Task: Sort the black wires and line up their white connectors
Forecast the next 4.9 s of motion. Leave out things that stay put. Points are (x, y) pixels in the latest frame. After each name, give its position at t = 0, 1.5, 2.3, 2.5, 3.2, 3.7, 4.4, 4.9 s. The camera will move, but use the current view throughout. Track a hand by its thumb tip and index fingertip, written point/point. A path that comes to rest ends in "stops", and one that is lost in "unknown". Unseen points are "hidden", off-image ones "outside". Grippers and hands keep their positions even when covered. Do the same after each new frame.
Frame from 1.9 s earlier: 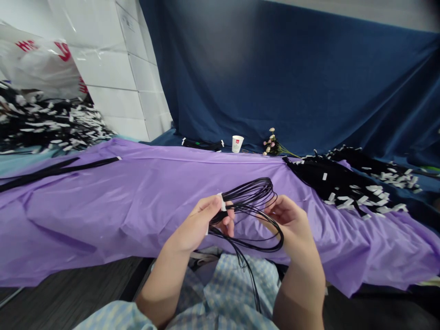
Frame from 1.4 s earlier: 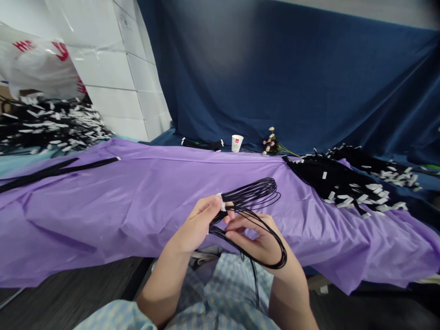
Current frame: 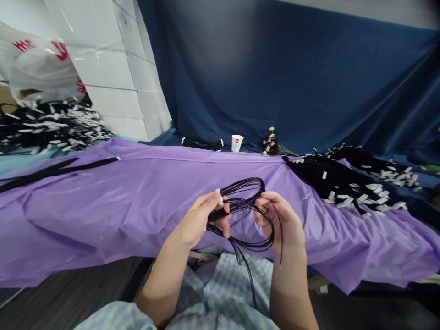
bundle of black wires with white connectors: (242, 207) (247, 214) (247, 217) (247, 217) (245, 216) (244, 203) (249, 224) (249, 220)
left hand: (223, 189)/(226, 212) (234, 202)/(236, 221) (237, 210)/(237, 228) (237, 208)/(237, 228) (236, 206)/(238, 227) (216, 193)/(223, 213) (210, 207)/(224, 233) (209, 208)/(224, 229)
right hand: (270, 200)/(262, 196) (257, 213)/(257, 221) (258, 217)/(258, 225) (258, 214)/(258, 223) (253, 213)/(253, 221) (244, 214)/(242, 222) unknown

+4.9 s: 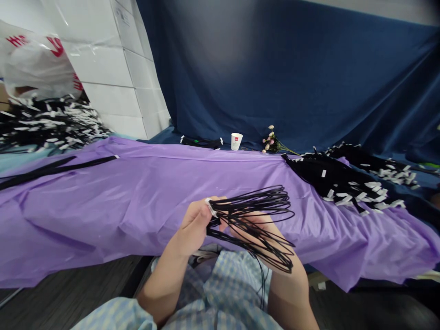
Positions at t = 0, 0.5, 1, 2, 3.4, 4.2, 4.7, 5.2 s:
bundle of black wires with white connectors: (247, 218) (250, 223) (245, 211) (246, 205) (247, 216) stops
left hand: (207, 206)/(223, 227) (209, 208)/(225, 229) (209, 197)/(225, 218) (224, 188)/(227, 210) (230, 202)/(231, 225) stops
right hand: (232, 227)/(223, 218) (231, 234)/(220, 221) (252, 226)/(254, 226) (310, 205)/(299, 201) (264, 213)/(255, 213) (264, 217)/(256, 217) stops

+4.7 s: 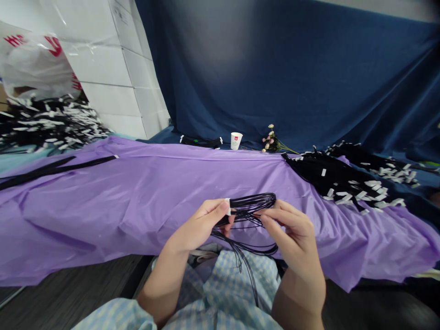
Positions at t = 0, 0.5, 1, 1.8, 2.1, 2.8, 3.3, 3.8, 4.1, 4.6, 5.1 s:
bundle of black wires with white connectors: (246, 216) (247, 216) (245, 215) (244, 215) (244, 215) (246, 213) (246, 214) (243, 201) (243, 201) (245, 204) (245, 203)
left hand: (231, 202)/(232, 223) (231, 203)/(233, 224) (234, 204)/(234, 225) (233, 203)/(234, 225) (235, 205)/(235, 227) (228, 196)/(230, 215) (229, 197)/(230, 216) (218, 188)/(219, 207) (217, 188)/(218, 208) (221, 190)/(222, 209) (225, 192)/(224, 210)
right hand: (263, 217)/(253, 216) (261, 215)/(252, 217) (256, 213)/(249, 213) (255, 212)/(247, 214) (254, 212)/(248, 215) (269, 215)/(273, 209) (280, 202)/(281, 195) (262, 199)/(263, 200) (225, 229)/(225, 230) (225, 229)/(222, 231) (227, 221)/(221, 226)

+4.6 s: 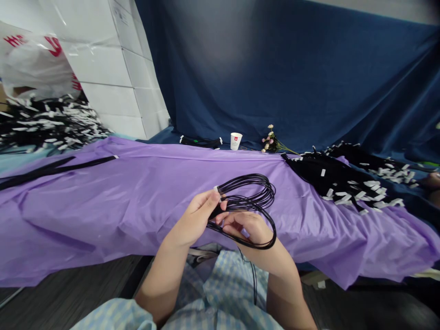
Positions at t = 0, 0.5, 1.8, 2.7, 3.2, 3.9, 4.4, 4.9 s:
bundle of black wires with white connectors: (244, 204) (245, 203) (246, 207) (247, 213) (247, 213) (247, 214) (247, 215) (248, 207)
left hand: (221, 190)/(222, 209) (225, 192)/(224, 210) (227, 190)/(225, 210) (234, 205)/(235, 224) (234, 208)/(234, 227) (235, 213)/(234, 232) (238, 215)/(240, 231) (213, 206)/(225, 223)
right hand: (224, 229)/(222, 231) (226, 221)/(221, 226) (319, 197)/(310, 197) (258, 213)/(258, 219) (259, 216)/(258, 224) (255, 211)/(252, 215) (255, 213)/(252, 218) (248, 212)/(245, 215)

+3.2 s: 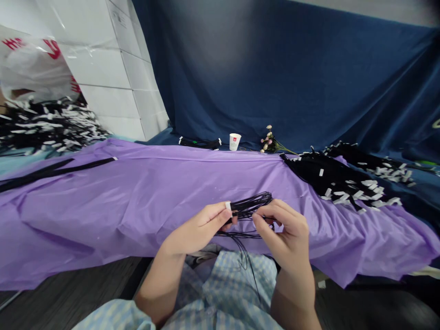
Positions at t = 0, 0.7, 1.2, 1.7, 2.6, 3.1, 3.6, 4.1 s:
bundle of black wires with white connectors: (245, 214) (246, 214) (246, 215) (246, 208) (253, 227) stops
left hand: (233, 209)/(233, 227) (234, 214)/(233, 232) (237, 215)/(239, 231) (212, 206)/(224, 223) (208, 217)/(226, 229) (212, 215)/(229, 232) (210, 220)/(225, 237) (211, 221)/(230, 233)
right hand: (257, 216)/(257, 224) (254, 212)/(251, 215) (253, 213)/(250, 218) (247, 212)/(244, 215) unknown

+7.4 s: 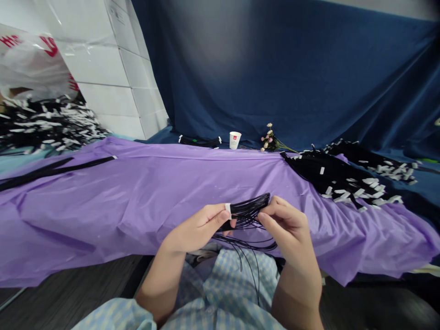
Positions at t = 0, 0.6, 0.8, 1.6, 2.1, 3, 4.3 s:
bundle of black wires with white connectors: (245, 218) (245, 218) (245, 218) (243, 217) (242, 217) (239, 202) (245, 211)
left hand: (232, 211)/(233, 228) (232, 209)/(233, 227) (232, 209)/(233, 227) (231, 207)/(232, 225) (230, 207)/(231, 225) (215, 195)/(220, 211) (209, 202)/(216, 216)
right hand: (260, 213)/(260, 224) (260, 212)/(260, 226) (261, 213)/(261, 227) (252, 212)/(249, 214) (251, 211)/(247, 214) (271, 198)/(271, 204) (226, 226)/(220, 224)

